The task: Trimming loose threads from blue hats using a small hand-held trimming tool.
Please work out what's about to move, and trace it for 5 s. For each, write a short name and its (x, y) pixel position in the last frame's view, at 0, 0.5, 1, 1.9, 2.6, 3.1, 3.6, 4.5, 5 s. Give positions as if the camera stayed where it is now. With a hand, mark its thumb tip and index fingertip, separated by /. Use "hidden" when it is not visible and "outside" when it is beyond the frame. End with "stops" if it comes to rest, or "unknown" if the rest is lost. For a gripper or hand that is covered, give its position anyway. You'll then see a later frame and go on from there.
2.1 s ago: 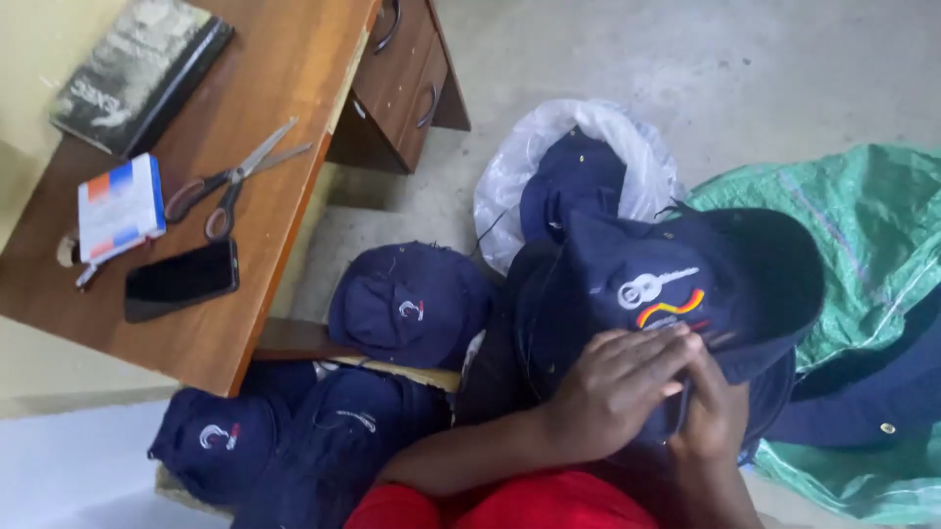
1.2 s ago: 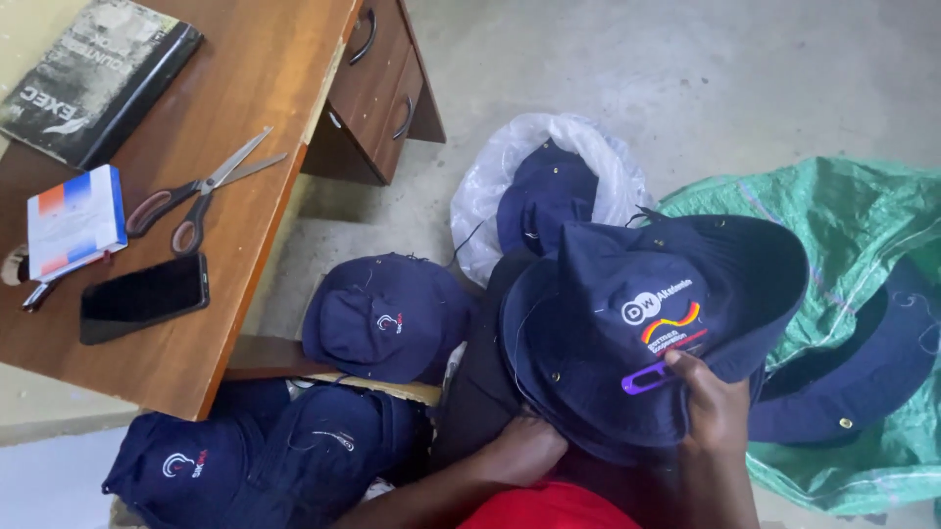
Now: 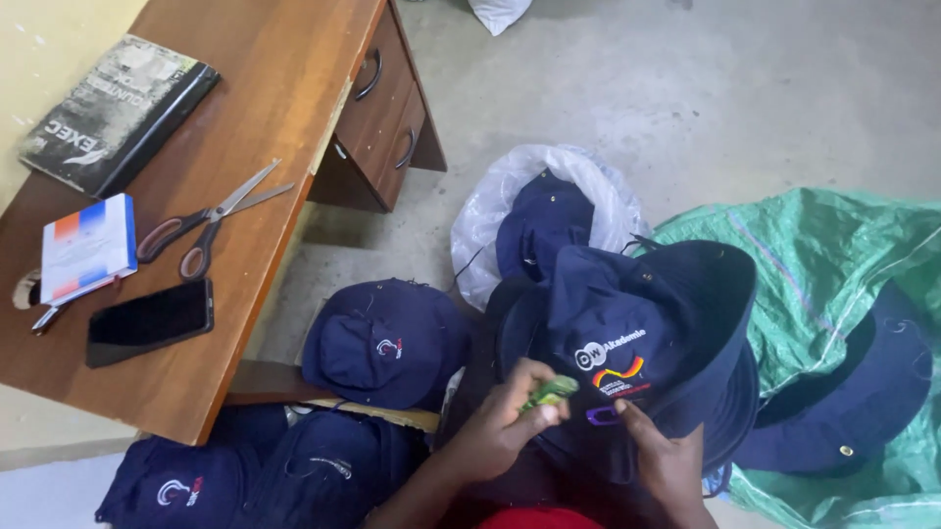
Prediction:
navy bucket hat with embroidered logos: (644, 345) (640, 350) (649, 352) (630, 349) (628, 350) (623, 354) (620, 351) (625, 345) (628, 346)
green lighter: (550, 394) (553, 381) (542, 382) (534, 384) (549, 382) (544, 383) (547, 396) (546, 392) (557, 393)
left hand: (555, 409)/(557, 389) (562, 464)/(564, 355) (556, 400)/(569, 390) (525, 361)/(530, 408) (539, 362)/(526, 396) (539, 359)/(522, 396) (556, 374)/(539, 406) (560, 376)/(536, 406) (568, 378)/(544, 406)
right hand: (618, 400)/(633, 375) (616, 404)/(634, 375) (620, 399)/(647, 377) (594, 410)/(612, 392) (590, 411)/(612, 395) (582, 416)/(606, 399) (573, 418)/(590, 398) (579, 407)/(589, 389) (581, 406)/(589, 387)

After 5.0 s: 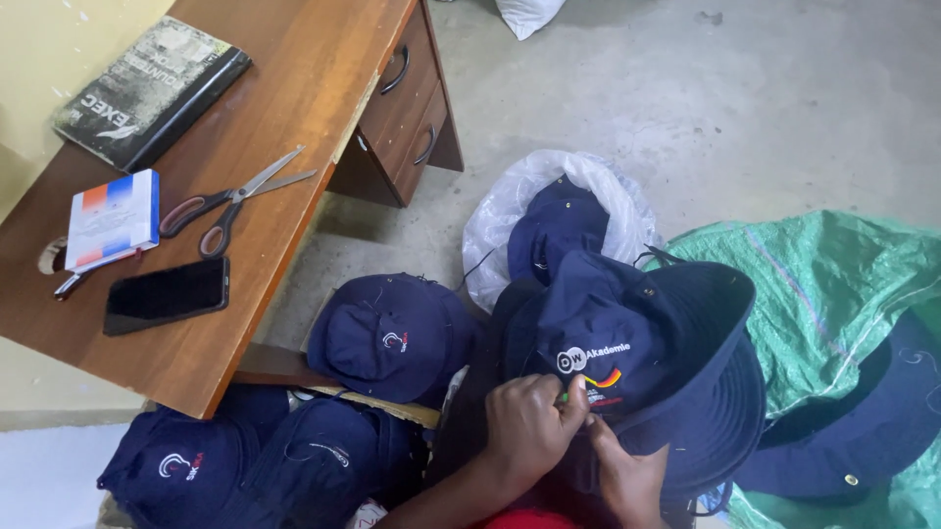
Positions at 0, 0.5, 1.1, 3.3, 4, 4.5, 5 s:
navy bucket hat with embroidered logos: (641, 356) (640, 359) (651, 367) (642, 394) (642, 384) (514, 340) (387, 333)
green lighter: (566, 397) (565, 395) (507, 380) hidden hidden (545, 479) (545, 479)
purple thread snips: hidden hidden (603, 421) hidden (518, 366) (554, 383) (584, 396)
left hand: (579, 382)/(552, 409) (581, 380)/(552, 410) (544, 387)/(544, 385) (594, 352)/(609, 315) (537, 345)/(551, 310) (440, 349)/(449, 338) (376, 327)/(375, 325)
right hand: (589, 412)/(599, 393) (589, 410)/(601, 390) (620, 408)/(644, 369) unknown

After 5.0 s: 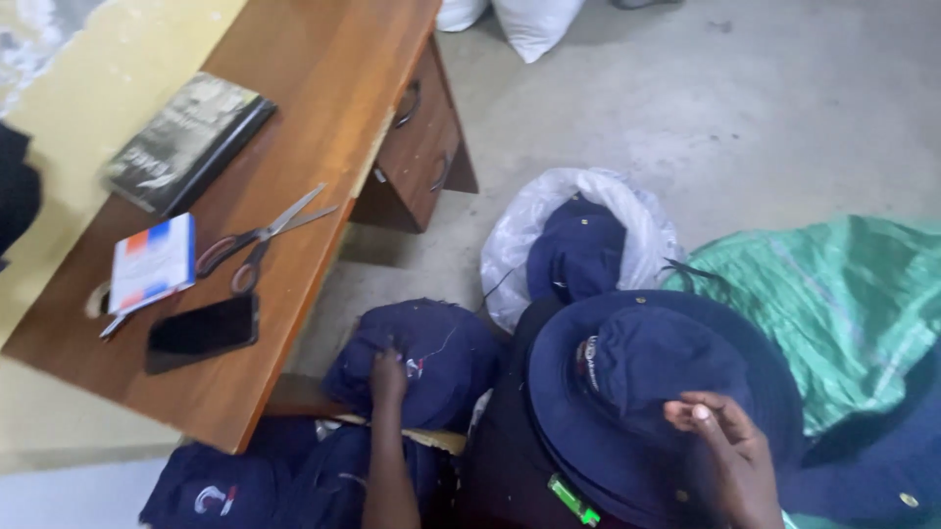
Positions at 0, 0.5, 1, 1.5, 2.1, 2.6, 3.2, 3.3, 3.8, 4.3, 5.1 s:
navy bucket hat with embroidered logos: (662, 397) (679, 404) (850, 448) (723, 428) (738, 443) (758, 415) (745, 430) (750, 425) (799, 412) (752, 394) (793, 410)
purple thread snips: (614, 425) (640, 434) (580, 382) (676, 442) (681, 430) (642, 429) (714, 376) (714, 374) (616, 365) (602, 368) (592, 370)
left hand: (400, 356)/(399, 354) (622, 409)/(662, 396) (604, 373)/(622, 376) (661, 419)/(674, 386) (678, 410)/(680, 418) (677, 404)/(653, 414) (698, 372)/(692, 379) (690, 371)/(694, 383) (661, 372)/(660, 361) (619, 357)/(623, 343) (625, 357)/(637, 344)
right hand: (696, 411)/(684, 400) (739, 401)/(734, 394) (849, 432)/(869, 413) (787, 402)/(774, 388) (800, 409)/(783, 397) (793, 413)/(788, 404) (783, 409)/(767, 397) (782, 410)/(761, 412) (752, 423)/(736, 411) (773, 411)/(757, 399) (727, 436)/(751, 412)

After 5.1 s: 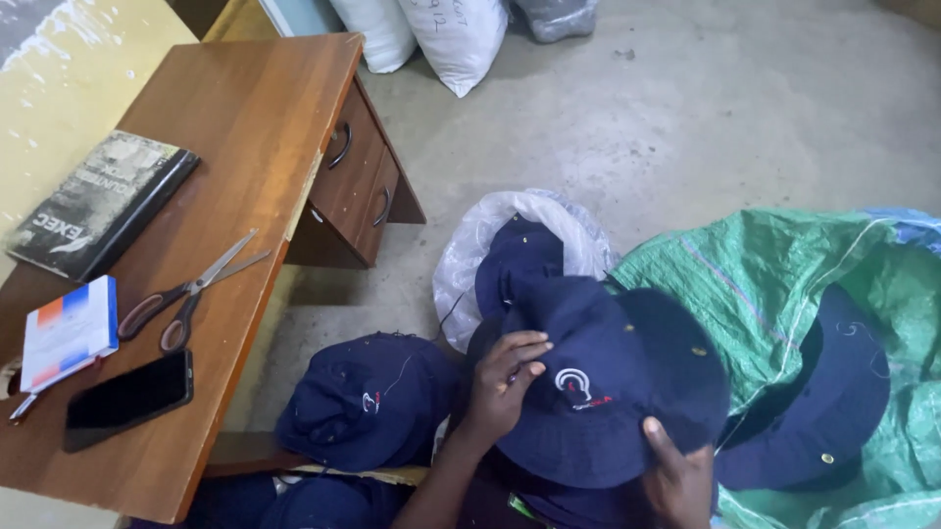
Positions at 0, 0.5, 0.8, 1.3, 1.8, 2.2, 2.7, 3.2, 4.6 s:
navy bucket hat with embroidered logos: (603, 379) (594, 375) (592, 371) (577, 366) (547, 367) (562, 376) stops
purple thread snips: (513, 378) (513, 410) (551, 463) (567, 483) (558, 458) (550, 437) (557, 437) (558, 437) hidden
left hand: (540, 360)/(551, 347) (540, 401)/(543, 393) (555, 466)/(570, 439) (583, 486)/(589, 450) (534, 449)/(530, 395) (548, 442)/(550, 425) (544, 440)/(548, 425) (551, 441)/(553, 427) (548, 425)/(555, 423)
right hand: (649, 422)/(670, 397) (668, 430)/(659, 402) (708, 428)/(676, 388) (618, 434)/(599, 396) (569, 424)/(584, 384) (584, 424)/(581, 397) (585, 421)/(586, 403) (585, 425)/(584, 409) (586, 427)/(584, 412)

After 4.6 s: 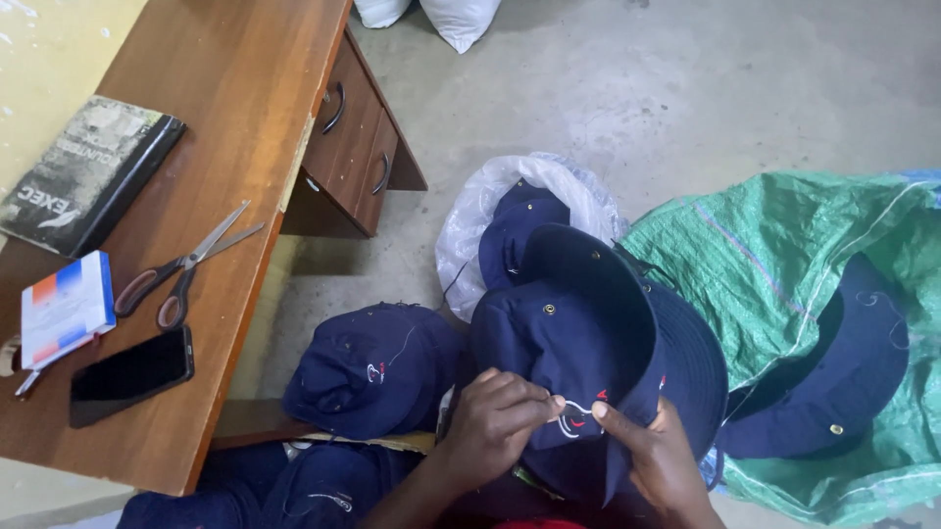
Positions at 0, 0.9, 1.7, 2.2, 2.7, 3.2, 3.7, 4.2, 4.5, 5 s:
navy bucket hat with embroidered logos: (568, 357) (568, 354) (562, 366) (585, 361) (605, 389) (535, 354) (569, 380) (581, 377) (583, 380) (583, 384)
purple thread snips: hidden (576, 444) (519, 409) (490, 392) (478, 384) (464, 376) hidden hidden hidden hidden
left hand: (554, 407)/(562, 406) (568, 444)/(567, 423) (537, 424)/(540, 406) (530, 407)/(518, 359) (523, 373)/(549, 354) (468, 354)/(474, 345) (490, 336)/(498, 322) (541, 411)/(546, 386) (540, 409)/(547, 385) (535, 414)/(556, 391)
right hand: (592, 407)/(590, 391) (606, 411)/(597, 400) (588, 404)/(585, 381) (672, 379)/(642, 363) (657, 430)/(623, 412) (618, 402)/(584, 390) (604, 415)/(601, 399) (660, 389)/(624, 370) (672, 384)/(629, 368) (662, 386)/(628, 371)

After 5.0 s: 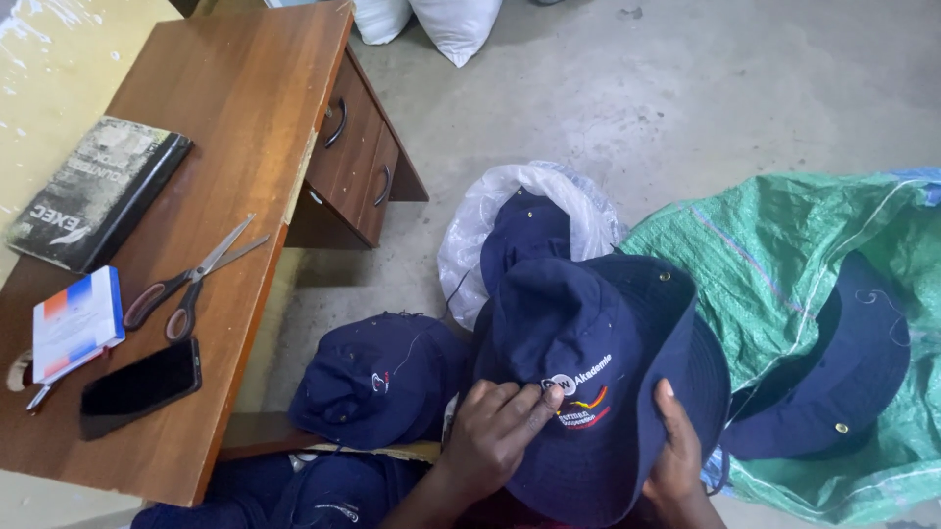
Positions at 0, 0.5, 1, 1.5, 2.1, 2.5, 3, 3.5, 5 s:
right hand: (662, 385)/(629, 371) (660, 384)/(630, 372) (658, 383)/(633, 376) (659, 382)/(636, 376) (658, 390)/(644, 378) (666, 388)/(659, 375) (670, 376)/(648, 370) (664, 378)/(629, 364) (660, 373)/(637, 360)

